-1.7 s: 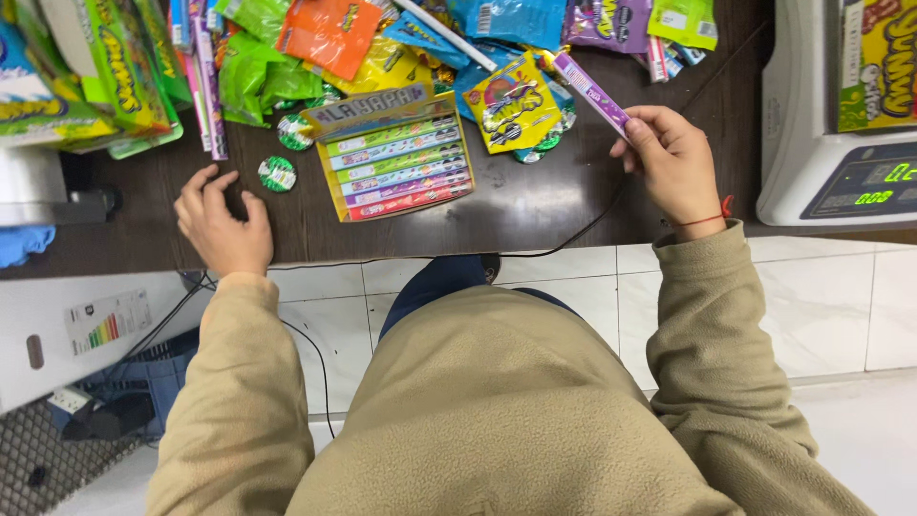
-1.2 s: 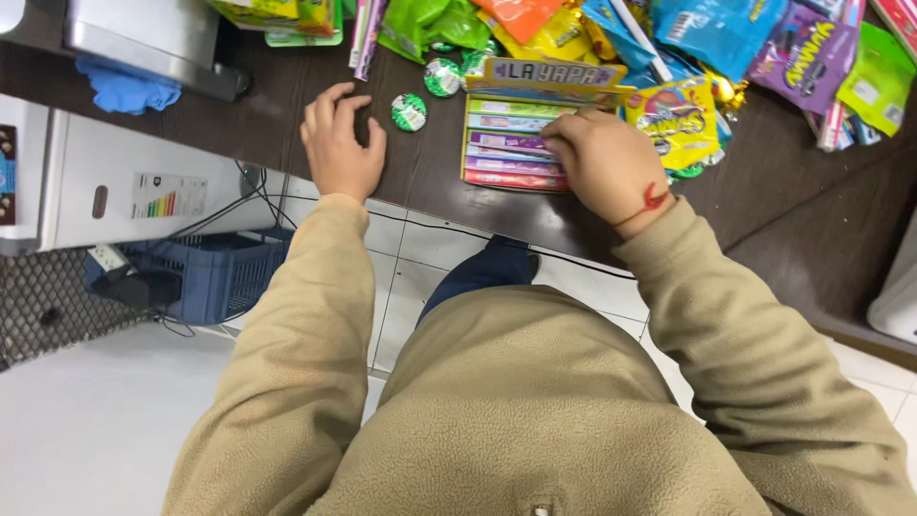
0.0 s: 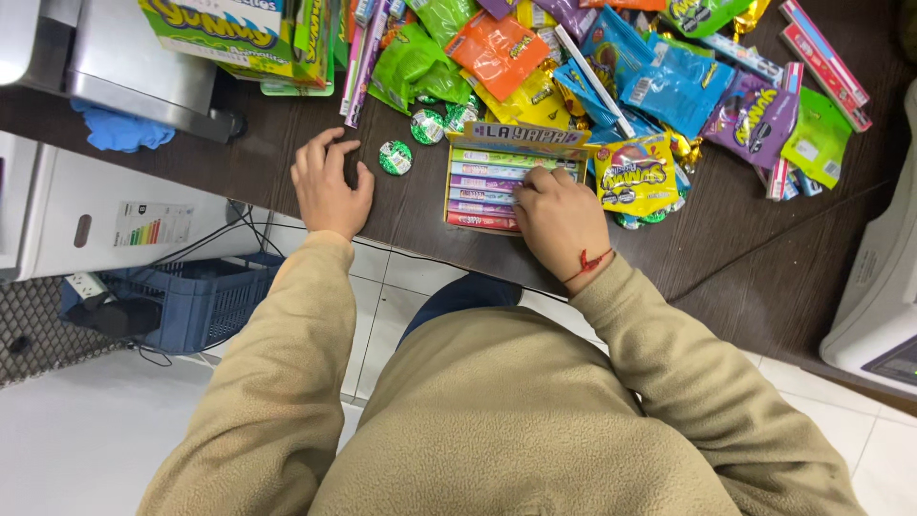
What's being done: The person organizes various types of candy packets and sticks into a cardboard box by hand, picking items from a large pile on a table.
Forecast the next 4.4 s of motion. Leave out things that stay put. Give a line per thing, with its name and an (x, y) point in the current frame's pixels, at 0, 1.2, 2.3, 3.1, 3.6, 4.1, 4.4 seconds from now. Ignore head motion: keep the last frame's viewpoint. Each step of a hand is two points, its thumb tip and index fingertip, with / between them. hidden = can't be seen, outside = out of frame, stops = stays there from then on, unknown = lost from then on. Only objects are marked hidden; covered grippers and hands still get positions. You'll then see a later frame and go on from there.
red candy stick: (821, 75) (821, 64) (494, 198) (498, 196) (497, 194) (499, 195) (498, 208)
right hand: (517, 207)/(521, 198) (816, 94)/(829, 90) (511, 208)/(521, 199) (512, 210)/(512, 178) (514, 209)/(515, 167) (513, 203)/(520, 176) (554, 201)/(553, 191)

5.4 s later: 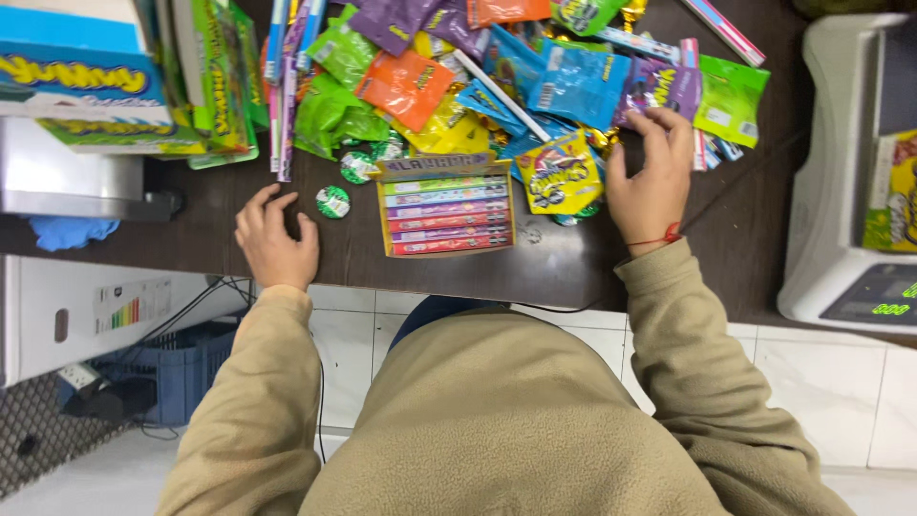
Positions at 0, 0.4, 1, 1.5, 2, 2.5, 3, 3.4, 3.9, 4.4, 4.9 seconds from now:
yellow Yummy candy packet: (559, 173) (559, 173) (559, 173) (559, 173) (559, 173) (559, 174) (555, 181) (554, 181) (552, 179) (517, 175) (524, 177)
left hand: (299, 217)/(295, 198) (301, 218)/(293, 197) (302, 217)/(285, 183) (304, 218)/(291, 189) (316, 214)/(285, 182) (314, 213)/(288, 181) (311, 211)/(290, 180) (311, 212)/(289, 183) (311, 213)/(289, 182) (313, 213)/(294, 183) (312, 213)/(298, 184)
right hand: (622, 145)/(630, 114) (471, 101)/(448, 73) (304, 124)/(282, 94) (340, 133)/(330, 106) (485, 139)/(460, 86) (558, 196)/(593, 143) (552, 207)/(591, 161) (553, 206)/(591, 162) (554, 201)/(586, 156) (527, 200)/(543, 146) (631, 143)/(639, 93)

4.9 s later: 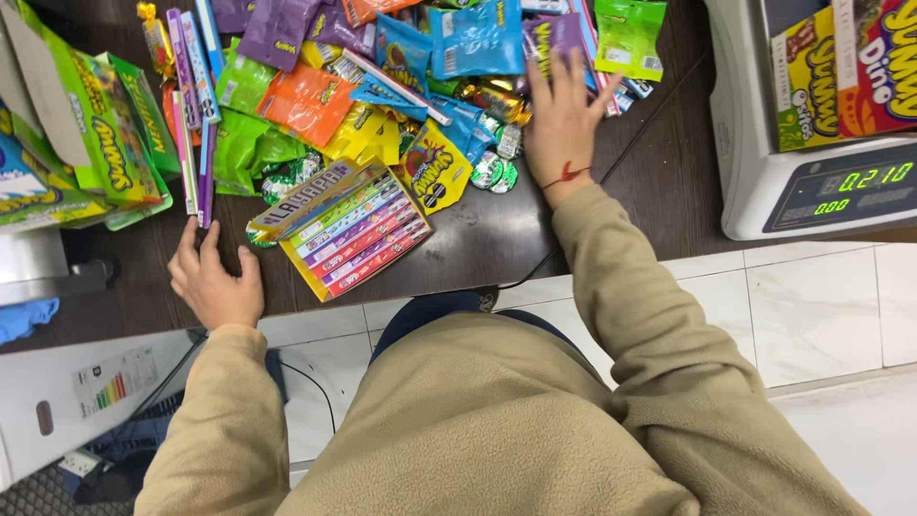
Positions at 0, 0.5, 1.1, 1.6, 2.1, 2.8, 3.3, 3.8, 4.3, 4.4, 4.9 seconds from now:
green candy stick: hidden hidden hidden (598, 28) (396, 230) (389, 256) (378, 254) stops
red candy stick: (595, 50) (595, 11) (612, 23) (612, 47) stops
purple Yummy candy packet: (553, 46) (534, 64) stops
green candy packet: (629, 37) (647, 24) (666, 23) stops
right hand: (541, 108)/(532, 57) (593, 80)/(593, 52) (579, 69)/(596, 55) (621, 66)/(617, 47) (407, 239)/(407, 216) (397, 271)/(402, 244) (383, 257)/(390, 245) (389, 261)/(402, 249) (414, 213)/(423, 208) (512, 131)/(511, 124) (607, 71)/(613, 52)

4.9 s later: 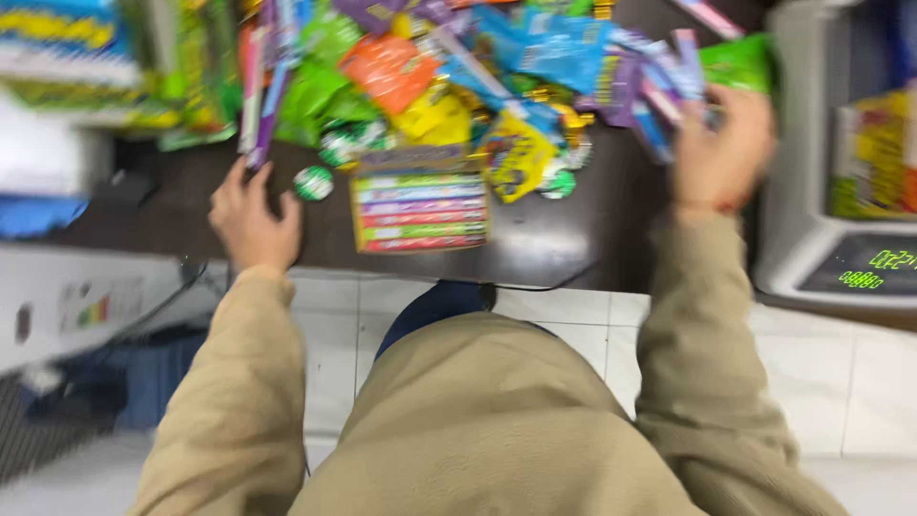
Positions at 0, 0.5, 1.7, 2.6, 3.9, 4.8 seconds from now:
light blue candy stick: (685, 83) (423, 241) stops
purple candy stick: hidden (666, 97) (666, 97) (655, 97) (408, 195) (410, 179)
red candy stick: (691, 64) (691, 64) (696, 87) stops
right hand: (690, 108)/(700, 92) (441, 243)/(443, 237) (686, 128)/(700, 105) (660, 110)/(671, 109) (417, 220)/(425, 210) (455, 201)/(437, 182)

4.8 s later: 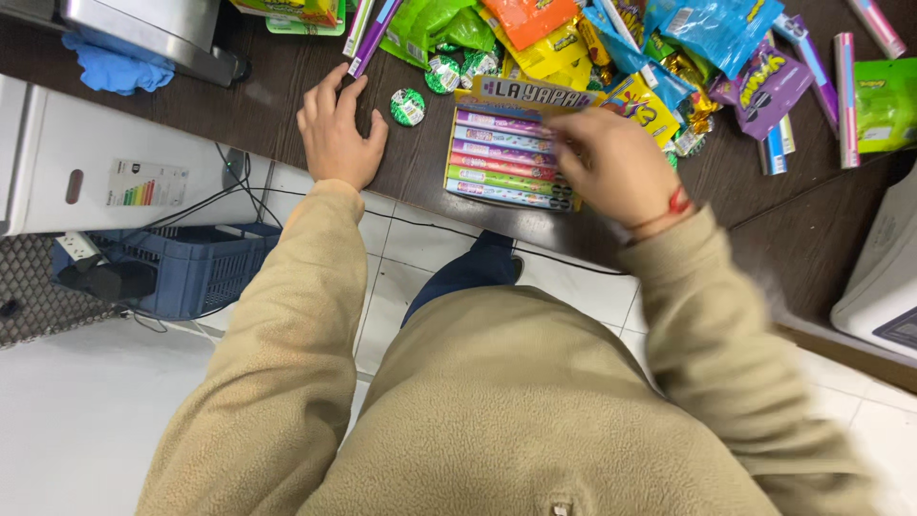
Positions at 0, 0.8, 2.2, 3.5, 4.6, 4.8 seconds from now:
red candy stick: (847, 100) (856, 77) (498, 160) (502, 121) (511, 125) (511, 125)
right hand: (562, 152)/(546, 128) (800, 136)/(798, 116) (513, 168)/(525, 149) (534, 134)/(538, 139) (756, 153)/(769, 147) (761, 170)/(772, 167)

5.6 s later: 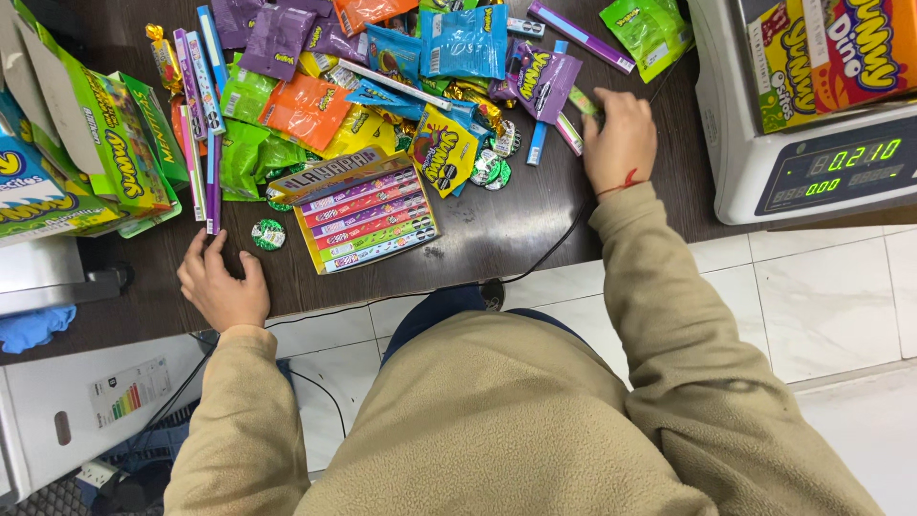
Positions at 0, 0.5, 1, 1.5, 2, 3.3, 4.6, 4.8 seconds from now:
green candy stick: (583, 103) (592, 129) (384, 213) (379, 209) (368, 216) (360, 217) stops
light blue candy stick: (545, 112) (545, 112) (545, 112) (545, 112) (545, 112) (604, 31) (390, 211) (376, 231)
right hand: (587, 118)/(596, 94) (621, 156)/(627, 129) (391, 219)/(392, 207) (373, 218)/(380, 210) (378, 210)/(383, 195) (615, 76)/(638, 64) (330, 247)/(306, 243) (333, 242)/(315, 237)

